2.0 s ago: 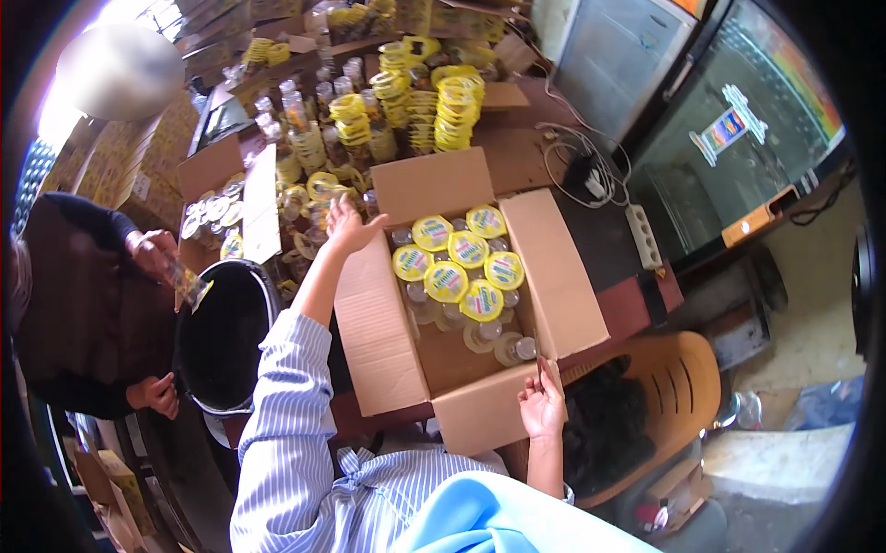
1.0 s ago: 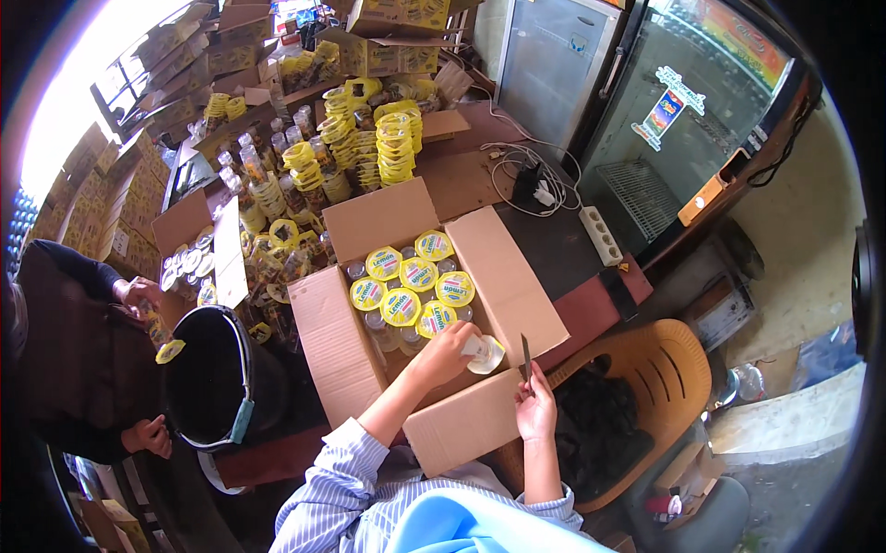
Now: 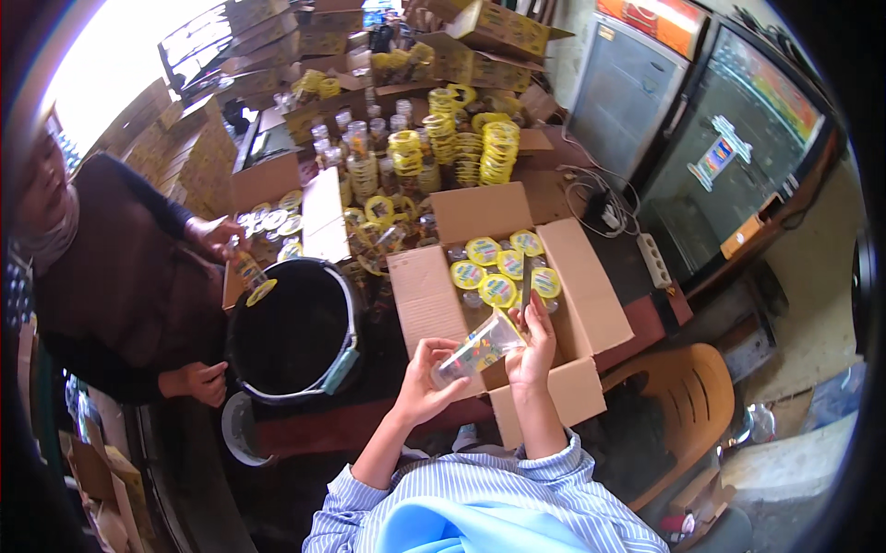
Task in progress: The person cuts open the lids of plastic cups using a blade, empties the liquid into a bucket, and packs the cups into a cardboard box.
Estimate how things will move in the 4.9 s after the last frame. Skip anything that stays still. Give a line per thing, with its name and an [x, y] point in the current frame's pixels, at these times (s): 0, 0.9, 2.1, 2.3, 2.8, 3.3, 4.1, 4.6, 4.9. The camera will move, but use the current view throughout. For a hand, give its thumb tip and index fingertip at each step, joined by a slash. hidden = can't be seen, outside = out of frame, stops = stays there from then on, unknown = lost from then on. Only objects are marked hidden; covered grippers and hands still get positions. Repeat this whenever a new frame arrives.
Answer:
metal cutter blade: [526, 286] [292, 269] [285, 320] [281, 325] [278, 328] [282, 330] [286, 331] stops
clear plastic cup with yellow lid: [479, 350] [290, 333] [282, 337] [285, 335] [287, 336] stops
left hand: [470, 376]/[454, 341] [321, 335]/[281, 308] [310, 336]/[267, 328] [311, 335]/[269, 327] [313, 336]/[272, 327] stops
right hand: [529, 304]/[529, 287] [311, 292]/[311, 260] [309, 329]/[293, 312] [310, 338]/[291, 320] [311, 345]/[292, 327] [313, 344]/[294, 330] [321, 342]/[299, 331] [324, 345]/[304, 330] [327, 346]/[307, 332]

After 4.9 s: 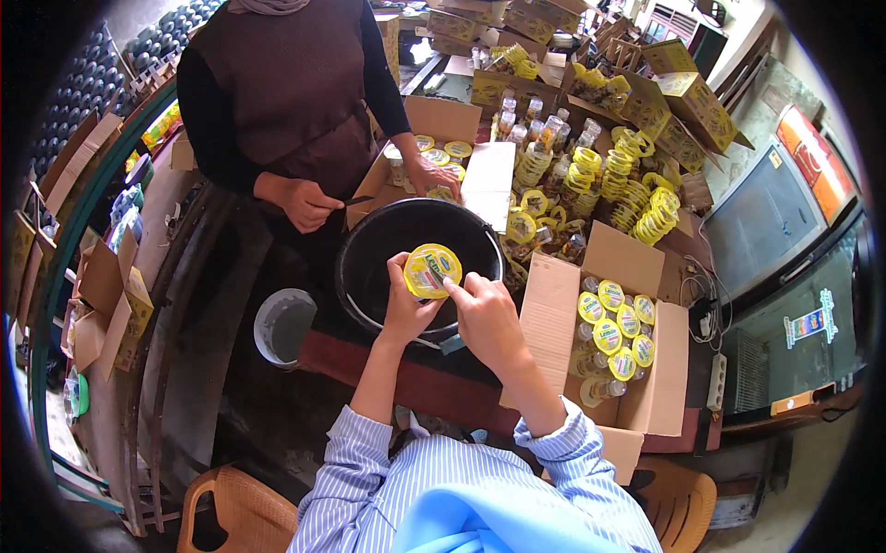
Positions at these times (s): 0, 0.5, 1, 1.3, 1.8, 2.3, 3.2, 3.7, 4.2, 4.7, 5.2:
metal cutter blade: [436, 271] [435, 267] [448, 257] [449, 250] [447, 256] [447, 263] [444, 263] [445, 265] [448, 268] [445, 269] [444, 275]
left hand: [451, 288]/[413, 254] [447, 283]/[408, 252] [448, 286]/[413, 252] [453, 292]/[427, 251] [456, 290]/[424, 252] [454, 290]/[419, 251] [452, 288]/[436, 251] stops
right hand: [463, 303]/[452, 280] [469, 300]/[455, 277] [470, 281]/[465, 258] [465, 262]/[460, 247] [461, 268]/[456, 254] [462, 279]/[458, 264] [467, 293]/[460, 271] [470, 293]/[460, 273] [473, 300]/[463, 277] stops

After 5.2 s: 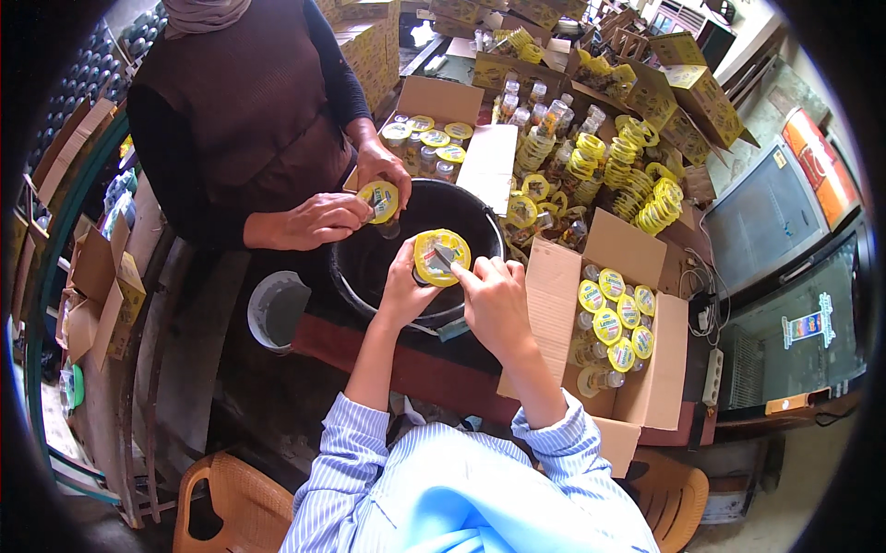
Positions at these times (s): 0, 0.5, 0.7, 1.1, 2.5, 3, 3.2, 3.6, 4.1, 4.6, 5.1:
metal cutter blade: [443, 259] [485, 262] [546, 295] [569, 341] [552, 338] stops
clear plastic cup with yellow lid: [439, 260] [430, 255] [429, 255] [414, 266] [400, 237] [393, 195] [395, 197] [387, 231] [400, 270] [395, 282] [385, 284]
left hand: [452, 275]/[437, 239] [446, 268]/[427, 235] [445, 269]/[425, 235] [436, 275]/[421, 237] [420, 239]/[430, 234] [410, 198]/[436, 182] [408, 204]/[435, 186] [398, 239]/[411, 222] [390, 306]/[403, 238] [383, 299]/[389, 270] [373, 302]/[368, 270]
right hand: [472, 287]/[459, 265] [506, 292]/[500, 272] [546, 317]/[548, 300] [569, 354]/[571, 344] [555, 349]/[558, 338] stops

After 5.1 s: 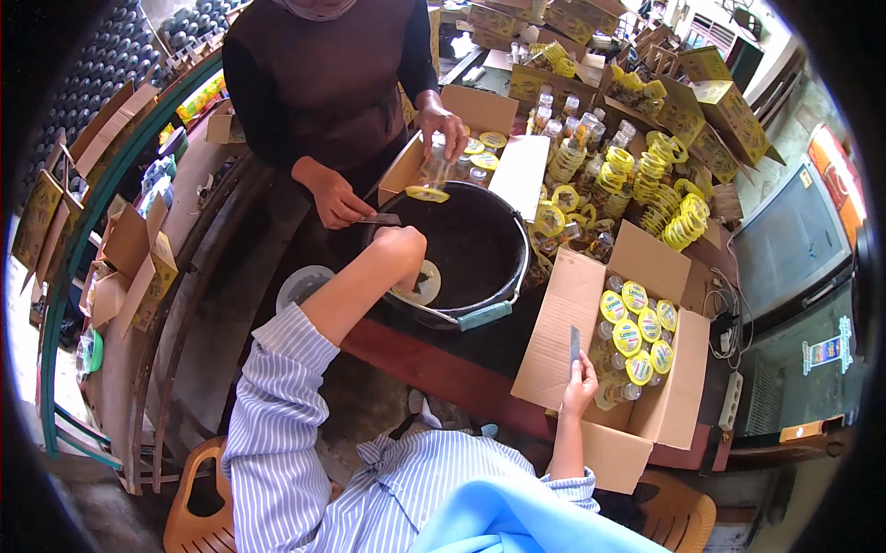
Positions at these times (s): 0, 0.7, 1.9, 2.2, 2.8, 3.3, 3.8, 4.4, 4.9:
metal cutter blade: [574, 348] [576, 349] [591, 355] [587, 354] [607, 393] [633, 422] [644, 428] [668, 429] [662, 370]
clear plastic cup with yellow lid: [413, 278] [418, 278] [441, 280] [464, 243] [562, 217] [592, 228] stops
clear plastic cup with yellow lid: [615, 394] [615, 394] [615, 394] [615, 394] [615, 394] [615, 394] [615, 394] [650, 407] [633, 367]
left hand: [399, 294]/[397, 263] [410, 292]/[403, 263] [423, 287]/[422, 262] [465, 250]/[461, 224] [577, 220]/[555, 194] [621, 351]/[643, 308] [618, 388]/[628, 387] [641, 405]/[653, 383] [609, 376]/[611, 345]
right hand: [576, 358]/[579, 347] [577, 359]/[581, 349] [589, 363]/[595, 356] [586, 365]/[592, 357] [608, 407]/[610, 396] [631, 441]/[635, 429] [641, 446]/[646, 433] [663, 444]/[665, 432] [681, 380]/[684, 361]

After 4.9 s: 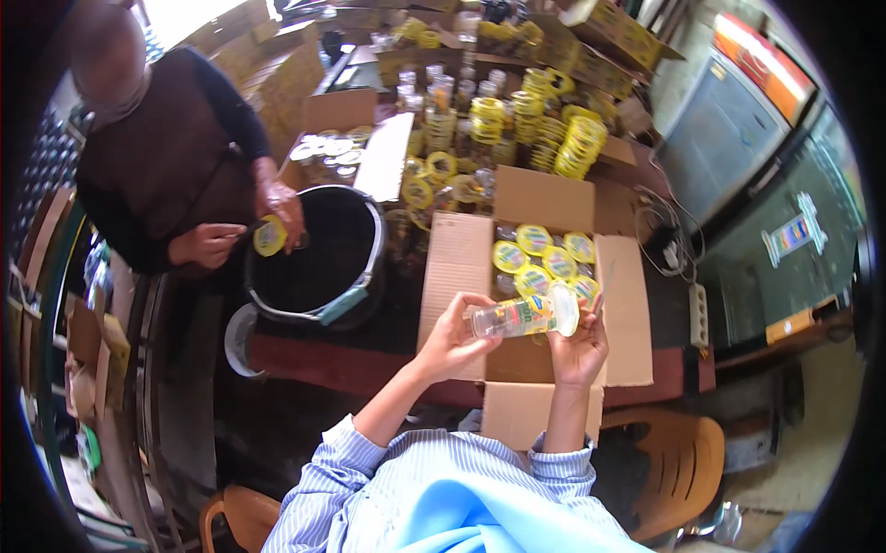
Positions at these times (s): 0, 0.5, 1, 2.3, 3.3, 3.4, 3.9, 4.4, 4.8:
metal cutter blade: [561, 310] [430, 192] [307, 212] [316, 263] [317, 263] [319, 263] stops
clear plastic cup with yellow lid: [526, 315] [405, 277] [303, 256] [323, 273] stops
left hand: [496, 333]/[490, 299] [434, 328]/[425, 264] [341, 265]/[314, 233] [352, 278]/[322, 248] stops
right hand: [601, 314]/[599, 291] [454, 230]/[444, 194] [333, 230]/[326, 208] [346, 281]/[326, 263] [350, 290]/[332, 271] [351, 290]/[333, 271] [354, 290]/[334, 271] stops

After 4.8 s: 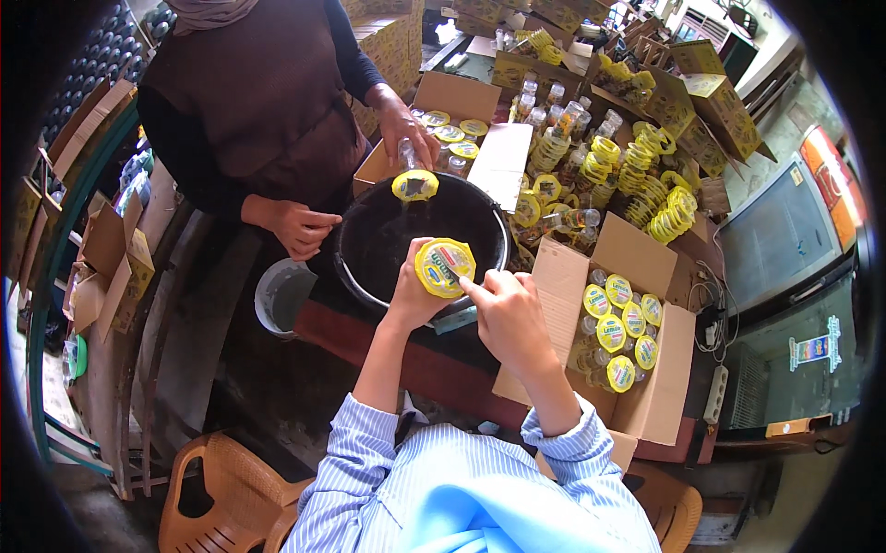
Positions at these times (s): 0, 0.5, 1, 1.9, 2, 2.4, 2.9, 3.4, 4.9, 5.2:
metal cutter blade: [447, 268] [463, 259] [455, 254] [447, 258] [447, 258] [448, 264] [463, 239] [467, 241] [447, 251] [448, 254]
left hand: [469, 284]/[440, 240] [461, 283]/[440, 239] [462, 281]/[433, 239] [465, 281]/[433, 239] [465, 282]/[433, 239] [465, 281]/[432, 240] [463, 281]/[435, 237] [462, 279]/[428, 227] [466, 273]/[403, 213] [465, 277]/[405, 213]
right hand: [483, 303]/[466, 280] [494, 285]/[481, 267] [476, 277]/[469, 256] [474, 285]/[460, 262] [472, 288]/[460, 264] [474, 295]/[463, 271] [481, 255]/[475, 239] [486, 260]/[480, 242] [475, 281]/[462, 258] [476, 286]/[462, 263]

